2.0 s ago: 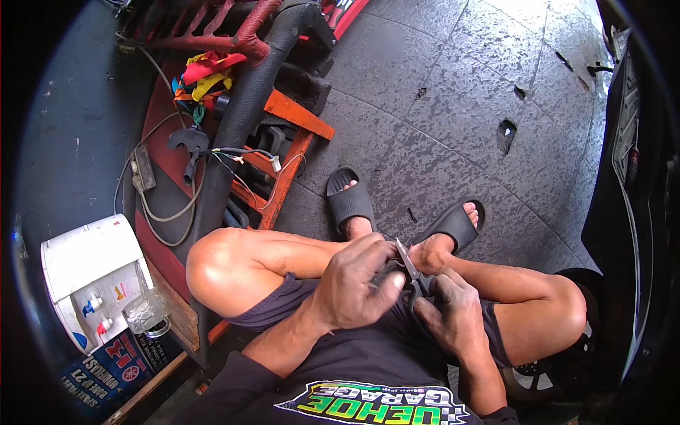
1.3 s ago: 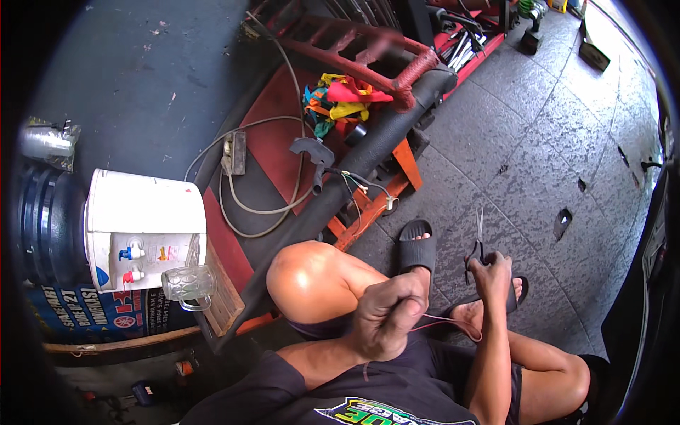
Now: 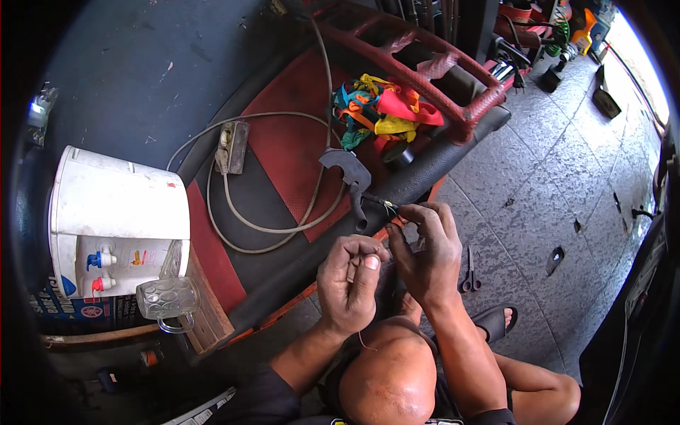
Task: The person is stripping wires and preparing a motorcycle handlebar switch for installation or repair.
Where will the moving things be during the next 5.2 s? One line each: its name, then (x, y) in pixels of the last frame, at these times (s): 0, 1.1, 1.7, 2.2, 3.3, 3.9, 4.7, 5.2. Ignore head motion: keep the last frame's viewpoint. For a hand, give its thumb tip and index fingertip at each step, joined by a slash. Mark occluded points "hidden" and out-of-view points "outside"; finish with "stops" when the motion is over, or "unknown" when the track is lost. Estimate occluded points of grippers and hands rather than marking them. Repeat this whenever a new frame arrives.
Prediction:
thin red wire: (363, 340) (363, 335) (363, 337) (393, 248) hidden (376, 308) (378, 311) (360, 342)
left hand: (368, 255)/(371, 252) (379, 249)/(384, 243) (378, 259)/(381, 242) (377, 256)/(381, 242) (379, 270)/(375, 249) (379, 258)/(379, 256) (384, 264)/(390, 246) (387, 258)/(386, 246)
right hand: (396, 230)/(408, 213) (398, 256)/(404, 240) (404, 264)/(398, 247) (409, 245)/(407, 226) (388, 257)/(396, 257) (405, 264)/(392, 237) (401, 259)/(397, 232) (400, 249)/(398, 227)

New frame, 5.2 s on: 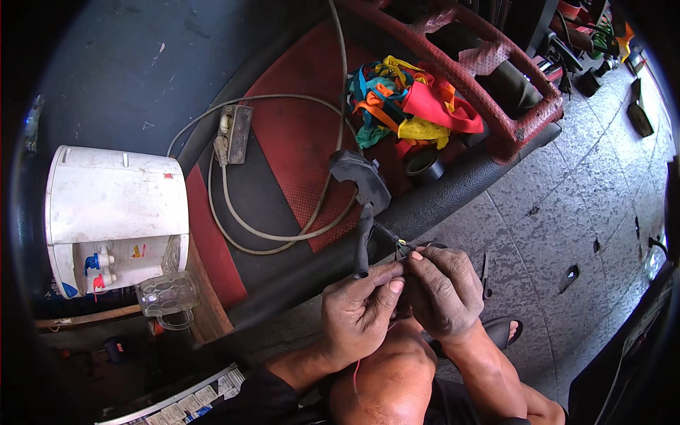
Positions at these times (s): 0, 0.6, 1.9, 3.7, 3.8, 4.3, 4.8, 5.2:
thin red wire: (357, 368) (361, 362) (369, 350) (369, 355) (364, 358) (363, 365) (382, 300) (375, 300)
left hand: (397, 281)/(398, 266) (395, 278)/(399, 256) (396, 282)/(402, 261) (379, 284)/(384, 273) (375, 286)/(379, 274) (371, 288)/(375, 276) (367, 289)/(364, 281) (360, 288)/(356, 278)
right hand: (413, 272)/(414, 253) (421, 275)/(420, 253) (421, 271)/(418, 279) (415, 274)/(412, 265) (405, 286)/(406, 266) (393, 291)/(394, 276) (399, 282)/(396, 260) (390, 279)/(386, 258)

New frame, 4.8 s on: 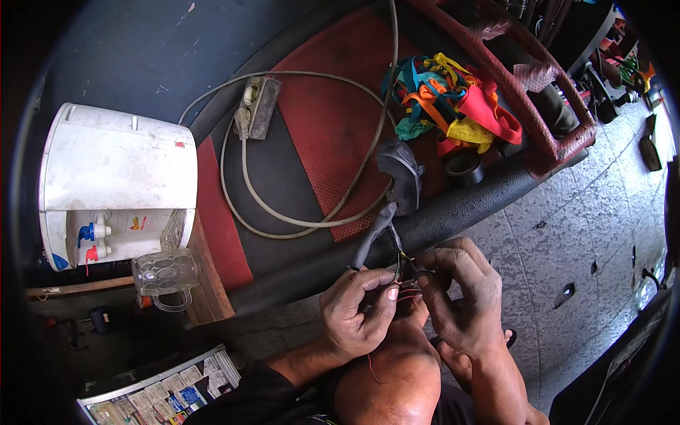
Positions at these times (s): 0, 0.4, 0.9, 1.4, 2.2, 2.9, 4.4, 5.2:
thin red wire: (404, 297) (396, 298) (390, 301) (392, 300) (389, 324) (397, 327) (388, 322) (416, 280)
left hand: (389, 285)/(388, 276) (382, 284)/(379, 273) (376, 286)/(374, 278) (379, 289)/(379, 284) (371, 279)/(375, 274) (377, 275)/(384, 271) (372, 330)/(376, 327) (402, 278)/(403, 261)
right hand: (424, 281)/(425, 259) (415, 277)/(416, 255) (402, 291)/(396, 266) (405, 287)/(405, 269) (422, 408)/(432, 376) outside/(389, 412) (391, 284)/(396, 280) (429, 277)/(435, 266)

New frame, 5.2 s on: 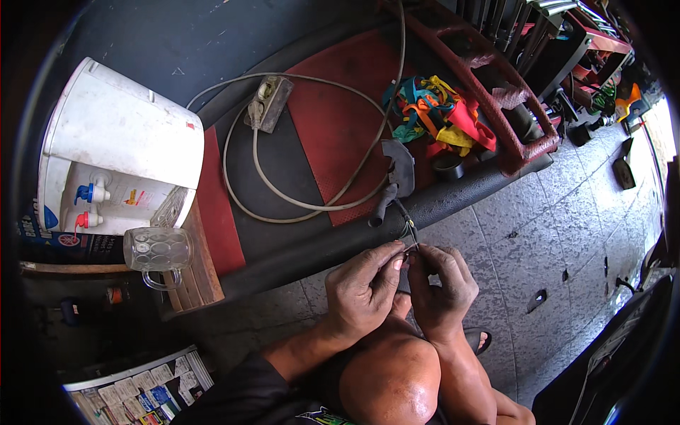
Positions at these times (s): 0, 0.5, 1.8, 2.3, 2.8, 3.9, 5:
thin red wire: (407, 260) (412, 254) hidden (411, 262) hidden hidden (407, 298)
left hand: (395, 257)/(396, 241) (402, 255)/(408, 241) (402, 270)/(411, 244) (403, 277)/(410, 257) (404, 268)/(408, 248) (405, 259)/(411, 242) (412, 259)/(420, 250)
right hand: (417, 260)/(424, 247) (420, 258)/(424, 251) (421, 263)/(426, 256) (420, 262)/(419, 257) (415, 255)/(415, 256) (424, 259)/(426, 248) (431, 261)/(438, 247)

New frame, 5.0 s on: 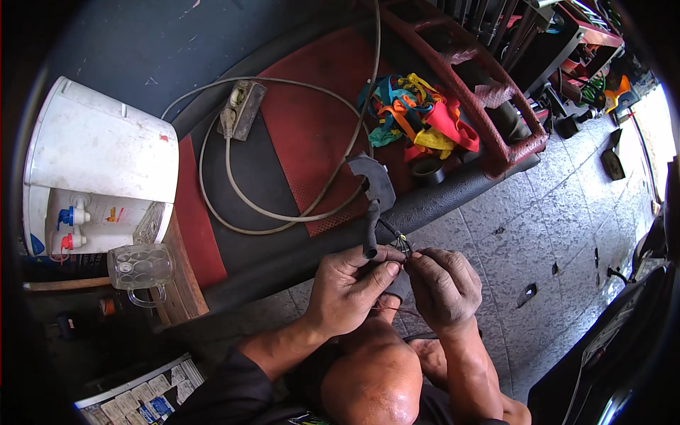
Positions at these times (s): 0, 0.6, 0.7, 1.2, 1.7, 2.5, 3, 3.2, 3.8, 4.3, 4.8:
black handlebar switch with wiring: (375, 183) (372, 181) (372, 181) (373, 181) (373, 182) (371, 181) (370, 181) (365, 183) (350, 192) stops
thin red wire: (389, 308) (399, 289) (399, 289) (393, 288) (393, 289) (395, 287) (373, 290) (353, 294) (344, 301) (342, 310) (348, 304)
left hand: (392, 269)/(400, 259) (392, 263)/(400, 252) (393, 264)/(401, 252) (390, 263)/(395, 253) (390, 264)/(396, 255) (388, 265)/(393, 257) (359, 275)/(357, 264) (338, 272)/(334, 263) (323, 268)/(323, 264) (320, 268)/(325, 268) (326, 282)/(333, 273)
right hand: (413, 269)/(418, 257) (411, 270)/(416, 258) (413, 265)/(420, 254) (406, 267)/(411, 261) (415, 262)/(411, 267) (407, 269)/(412, 263) (385, 275)/(384, 262) (377, 261)/(377, 250) (358, 271)/(361, 260) (360, 274)/(362, 261) (343, 279)/(346, 271)

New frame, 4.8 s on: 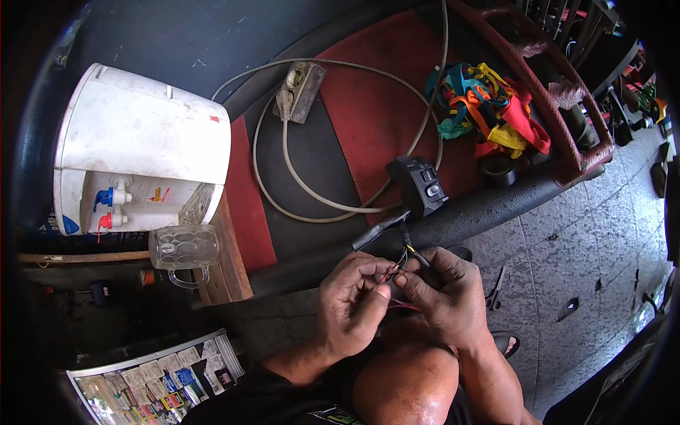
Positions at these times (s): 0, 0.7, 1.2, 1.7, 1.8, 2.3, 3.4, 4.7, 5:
thin red wire: (402, 304) (396, 282) (396, 280) (398, 280) (404, 269) hidden (402, 310) hidden hidden
orange-handled pliers: hidden hidden hidden hidden hidden hidden hidden (464, 326) (455, 315)
left hand: (383, 279)/(390, 270) (401, 284)/(397, 280) (405, 284)/(401, 285) (408, 287)/(401, 289) (407, 286)/(399, 289) (392, 269)/(390, 265) (383, 268)/(382, 263) (404, 289)/(399, 279) (403, 284)/(400, 279)
right hand: (400, 277)/(404, 269) (416, 270)/(413, 268) (427, 272)/(416, 265) (427, 265)/(415, 264) (424, 263)/(413, 262) (415, 262)/(412, 266) unknown

